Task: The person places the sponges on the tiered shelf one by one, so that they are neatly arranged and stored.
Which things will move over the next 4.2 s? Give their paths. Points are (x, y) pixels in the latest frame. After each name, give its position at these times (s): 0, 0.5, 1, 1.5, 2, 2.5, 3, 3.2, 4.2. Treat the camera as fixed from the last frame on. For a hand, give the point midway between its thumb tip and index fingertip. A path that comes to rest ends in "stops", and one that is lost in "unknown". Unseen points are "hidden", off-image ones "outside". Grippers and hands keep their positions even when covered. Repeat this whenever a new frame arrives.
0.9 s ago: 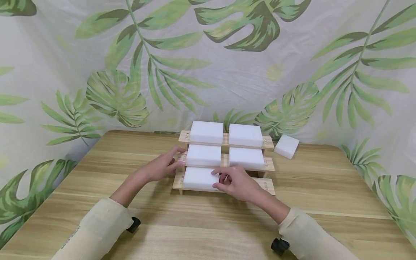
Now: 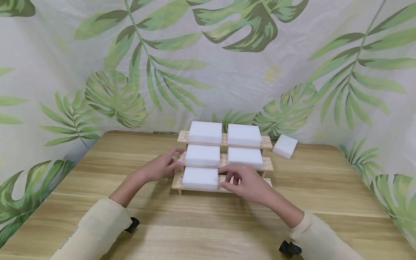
white rectangular sponge: (285, 147) (285, 147) (285, 147) (285, 147) (285, 146) (285, 146) (285, 149) (286, 151) (294, 160)
right hand: (211, 178) (238, 170) (268, 154) (276, 149) (277, 147) (278, 150) (277, 155) (277, 157) (289, 163)

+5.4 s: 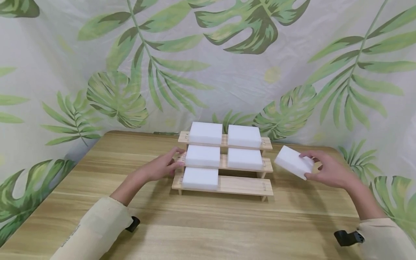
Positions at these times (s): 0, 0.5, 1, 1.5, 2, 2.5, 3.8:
white rectangular sponge: (294, 162) (294, 162) (282, 172) (279, 174) (276, 179) (268, 187) (243, 187)
right hand: (292, 165) (294, 165) (283, 176) (280, 180) (278, 183) (269, 190) (245, 191)

